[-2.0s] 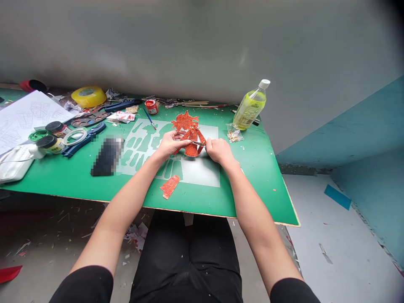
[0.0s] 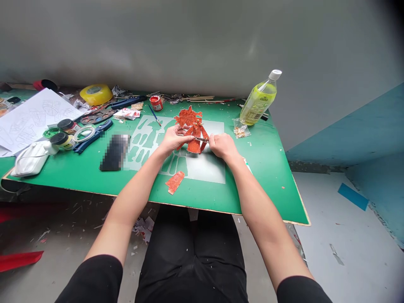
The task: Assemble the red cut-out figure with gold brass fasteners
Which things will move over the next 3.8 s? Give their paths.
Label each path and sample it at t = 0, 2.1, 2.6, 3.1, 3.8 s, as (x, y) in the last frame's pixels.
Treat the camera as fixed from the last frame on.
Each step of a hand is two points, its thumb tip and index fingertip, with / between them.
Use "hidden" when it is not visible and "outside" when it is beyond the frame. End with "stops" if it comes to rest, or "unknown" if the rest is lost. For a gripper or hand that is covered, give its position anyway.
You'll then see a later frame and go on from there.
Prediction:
red cut-out figure: (191, 123) (191, 114) (187, 112) stops
metal punch pliers: (202, 140) (192, 133) stops
red skirt-shaped cut-out piece: (194, 146) (180, 133) stops
left hand: (195, 138)/(188, 129) (216, 145)/(209, 132) (213, 144)/(209, 139) (213, 142)/(206, 143) (216, 143)/(208, 132)
right hand: (210, 136)/(210, 145) (198, 137)/(193, 144) stops

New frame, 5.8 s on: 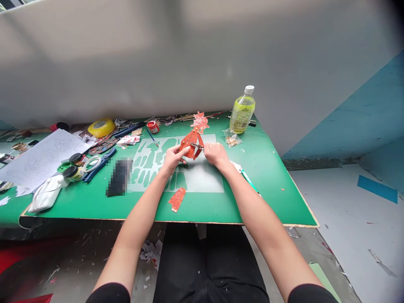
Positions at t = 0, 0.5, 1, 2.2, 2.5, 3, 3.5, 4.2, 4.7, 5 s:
red cut-out figure: (197, 132) (195, 135) (193, 140) (196, 145) (196, 145) (197, 152) (197, 155) (191, 153) stops
metal punch pliers: (198, 146) (199, 148) (204, 144) (191, 159) (185, 165) (203, 140) (203, 140) (197, 142) (197, 147) (199, 145)
red skirt-shaped cut-out piece: (188, 151) (186, 151) (184, 162) (186, 150) (183, 150) (187, 149) (192, 153) (177, 155) (184, 151) (186, 153)
left hand: (192, 147)/(192, 149) (190, 147)/(188, 151) (191, 158)/(181, 147) (183, 149)/(183, 152) (181, 149)/(181, 151) (188, 146)/(187, 150) (193, 148)/(194, 155) (182, 147)/(178, 156) (185, 147)/(184, 150) (188, 149)/(186, 151)
right hand: (205, 144)/(205, 151) (206, 144)/(206, 155) (211, 140)/(209, 152) (201, 162)/(192, 161) (197, 166)/(185, 163) (200, 146)/(197, 148) (194, 145)/(199, 153) (193, 145)/(191, 153) (204, 139)/(200, 157) (202, 139)/(199, 155)

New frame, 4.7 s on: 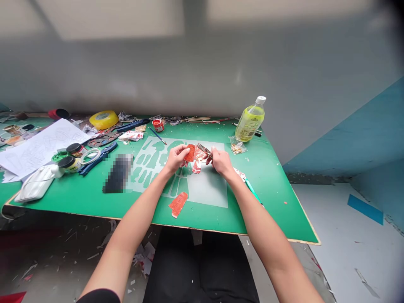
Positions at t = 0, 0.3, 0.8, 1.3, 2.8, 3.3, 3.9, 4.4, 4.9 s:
metal punch pliers: (206, 151) (207, 150) (207, 149) (207, 150) (211, 169) stops
red skirt-shaped cut-out piece: (190, 153) (192, 155) (192, 155) (191, 155) (195, 162) (201, 167) (201, 171) (201, 172) (198, 165)
green craft knife: (254, 193) (254, 193) (254, 193) (254, 193) (219, 149) (212, 163) (213, 166) (213, 167) (219, 159)
left hand: (192, 149)/(190, 152) (195, 152)/(191, 154) (194, 152)/(191, 154) (193, 151)/(190, 153) (203, 160)/(201, 162) (204, 163)/(207, 164) (205, 166)/(209, 166) (205, 168)/(210, 169) (202, 160)/(205, 161)
right hand: (211, 143)/(205, 161) (209, 143)/(204, 159) (208, 147)/(206, 158) (206, 151)/(209, 158) (219, 153)/(220, 160) (216, 165)/(220, 175) (217, 169)/(218, 176) (218, 171)/(218, 177) (224, 162)/(228, 171)

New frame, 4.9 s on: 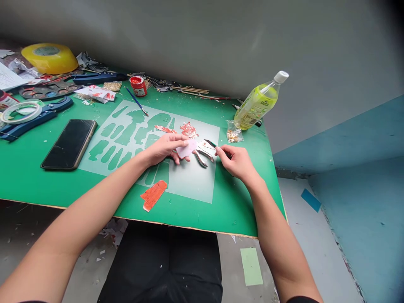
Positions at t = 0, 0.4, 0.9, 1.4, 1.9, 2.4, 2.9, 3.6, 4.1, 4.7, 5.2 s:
metal punch pliers: (201, 157) (198, 154) (207, 131) (211, 145) (208, 144) (203, 150) (199, 155) (199, 157) (200, 157) (203, 153) (203, 154)
red skirt-shaped cut-out piece: (186, 149) (183, 137) (178, 135) (187, 139) (185, 138) (184, 141) (185, 147) (186, 147) (186, 146) (187, 143) (186, 142)
green craft knife: (213, 146) (213, 157) (213, 173) stops
left hand: (191, 143)/(194, 145) (189, 134)/(183, 134) (189, 140)/(178, 137) (191, 141)/(190, 137) (189, 140)/(190, 133) (185, 143)/(193, 140) (186, 152)/(173, 152) (187, 151)/(176, 151) (186, 151)/(175, 152) (190, 148)/(185, 156) (190, 148)/(179, 157)
right hand: (217, 150)/(219, 161) (198, 154)/(208, 148) (211, 133)/(208, 139) (214, 132)/(206, 151) (212, 136)/(207, 155) (211, 150)/(206, 160) (208, 153)/(211, 165) stops

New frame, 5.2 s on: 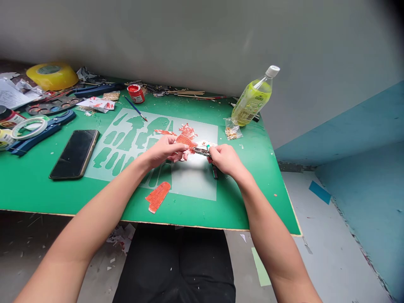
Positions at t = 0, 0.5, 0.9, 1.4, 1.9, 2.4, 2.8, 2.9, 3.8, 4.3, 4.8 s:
metal punch pliers: (202, 151) (203, 153) (203, 153) (203, 152) (203, 153) (202, 152) (202, 152) (202, 152) (199, 145) (183, 148) (184, 148)
red skirt-shaped cut-out piece: (186, 142) (185, 143) (186, 143) (186, 142) (186, 142) (186, 142) (186, 142) (186, 142) (182, 131) (161, 136) (163, 137)
left hand: (190, 148)/(180, 158) (190, 150)/(182, 158) (190, 150)/(179, 158) (190, 149)/(183, 158) (191, 148)/(185, 159) (190, 149)/(180, 158) (191, 150)/(183, 156) (191, 150)/(183, 156) (199, 155)/(201, 141) (217, 164)/(205, 152) (219, 168)/(207, 143)
right hand: (210, 151)/(213, 163) (210, 151)/(211, 164) (210, 151)/(211, 163) (210, 150)/(212, 163) (210, 150)/(213, 164) (210, 150)/(215, 163) (210, 150)/(215, 163) (210, 150)/(215, 163) (206, 144)/(201, 156) (188, 150)/(186, 156) (190, 149)/(188, 154)

